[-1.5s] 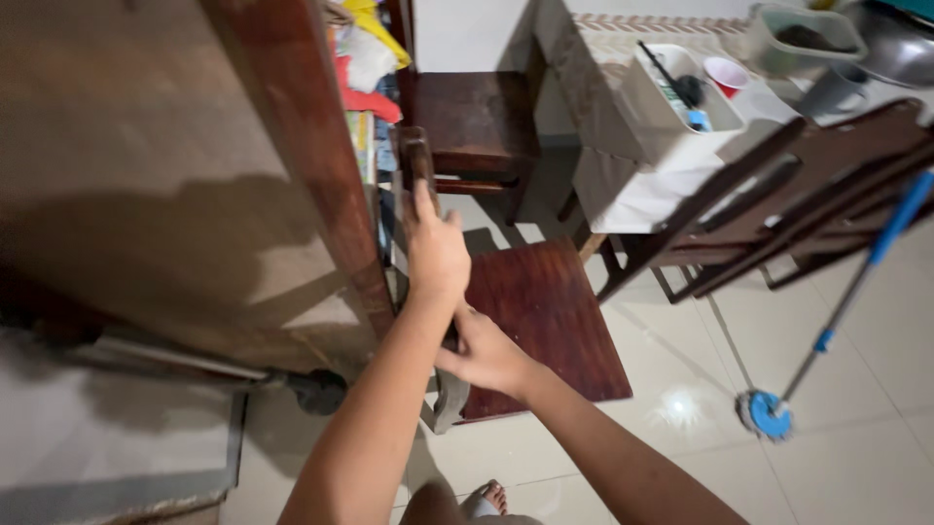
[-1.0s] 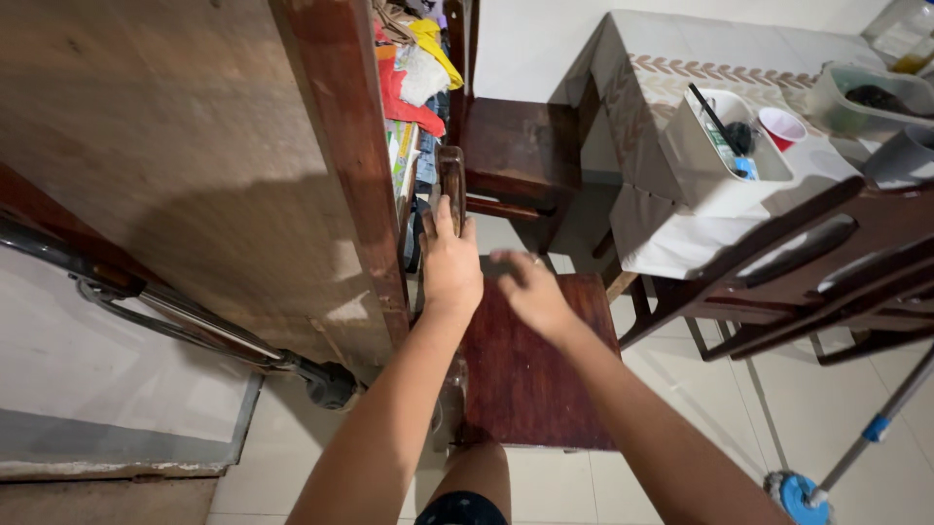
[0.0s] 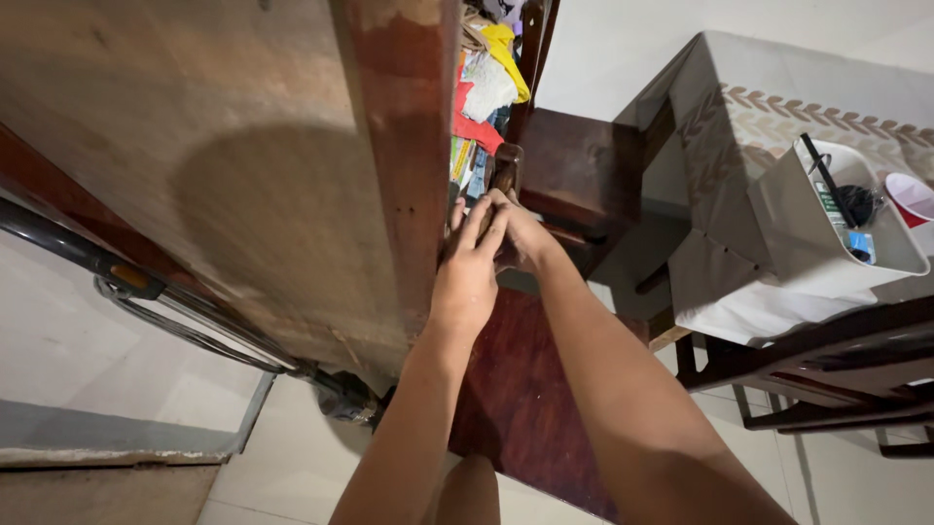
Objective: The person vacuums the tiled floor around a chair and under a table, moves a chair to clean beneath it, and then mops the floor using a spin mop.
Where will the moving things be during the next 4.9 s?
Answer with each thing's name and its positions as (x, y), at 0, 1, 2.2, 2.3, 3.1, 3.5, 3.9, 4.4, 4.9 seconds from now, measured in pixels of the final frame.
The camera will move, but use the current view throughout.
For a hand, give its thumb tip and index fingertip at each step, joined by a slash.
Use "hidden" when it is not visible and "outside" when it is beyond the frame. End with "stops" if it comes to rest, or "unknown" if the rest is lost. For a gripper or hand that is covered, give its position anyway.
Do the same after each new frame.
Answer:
dark red wooden chair: (511, 365) (580, 323) (554, 298) (556, 304) (562, 271) (560, 252) (578, 235) stops
wooden chair with scuffed seat: (832, 354) (832, 354) (832, 354) (832, 354) (832, 354) (832, 354) (832, 354) (832, 354) (880, 286)
left hand: (487, 261)/(508, 207) (528, 219)/(542, 171) (531, 165)/(554, 133) (533, 163)/(554, 133) (546, 121)/(560, 104) (576, 142)/(581, 115) (698, 261)/(712, 243) (819, 274)/(842, 262) (907, 265)/outside
right hand: (489, 189)/(481, 196) (547, 235)/(516, 239) (493, 273)/(515, 257) (488, 272)/(516, 250) (510, 216)/(503, 209) (556, 306)/(573, 264) (713, 437)/(723, 413) (839, 417)/(836, 402) (919, 379)/(910, 380)

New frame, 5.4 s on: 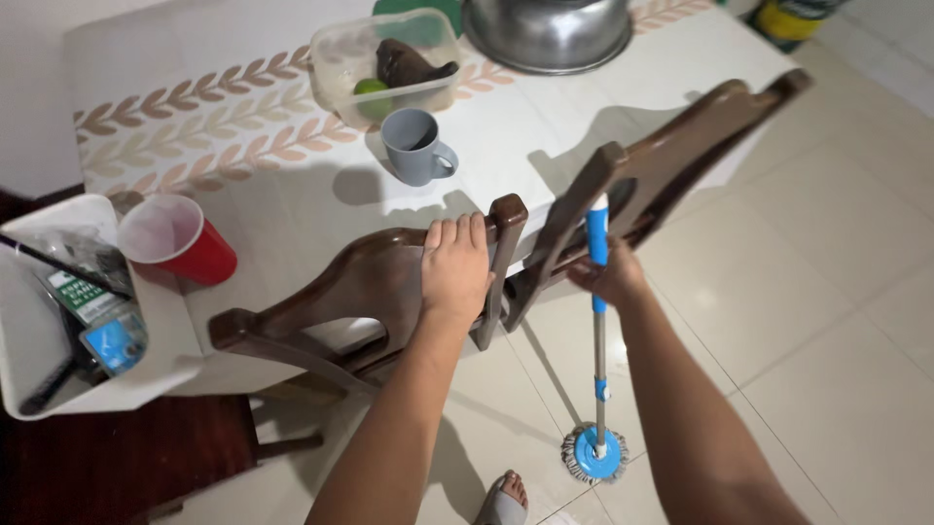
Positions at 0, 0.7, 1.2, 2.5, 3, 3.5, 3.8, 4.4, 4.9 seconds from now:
wooden chair with scuffed seat: (382, 299) (362, 332) (360, 373) (426, 452) outside outside outside outside outside
blue spin mop: (600, 328) (605, 363) (612, 374) (636, 428) stops
left hand: (482, 266)/(472, 216) (462, 270)/(465, 255) (463, 353)/(467, 330) outside outside outside outside unknown
right hand: (611, 237)/(592, 247) (628, 246)/(599, 258) (650, 251)/(617, 259) outside outside outside outside outside outside

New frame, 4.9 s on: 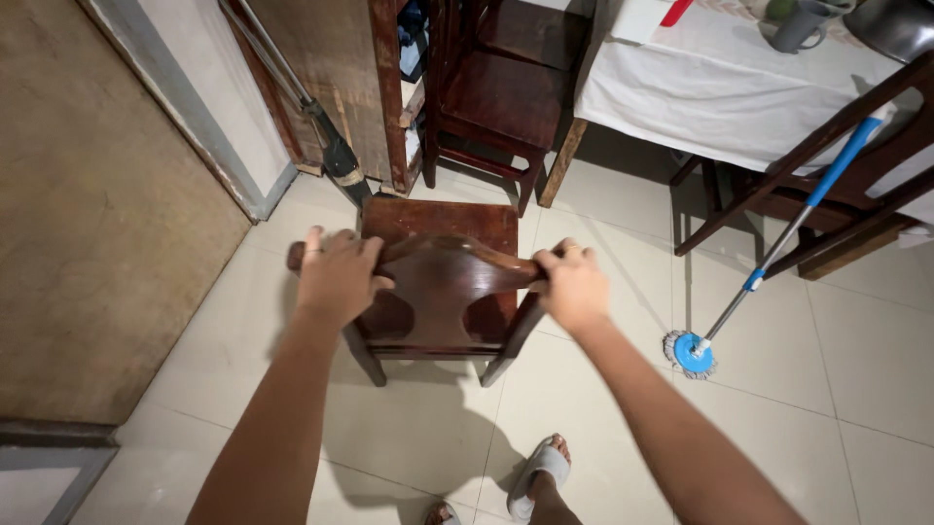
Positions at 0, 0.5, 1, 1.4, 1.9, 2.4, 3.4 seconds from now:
wooden chair with scuffed seat: (441, 292) (373, 264) (388, 273) stops
blue spin mop: (781, 241) (781, 241) (781, 241) (781, 241) (770, 235) (756, 245) (688, 367)
left hand: (390, 282)/(367, 251) (505, 235)/(500, 196) (664, 216)/(668, 186) (713, 189)/(727, 158) (744, 129)/(759, 102) (754, 148)/(766, 122) (720, 301)/(764, 276)
right hand: (534, 294)/(534, 264) (483, 265)/(479, 225) (729, 255)/(723, 250) (809, 211)/(796, 217) (815, 133)/(845, 138) (800, 144)/(814, 145) (735, 348)/(723, 337)

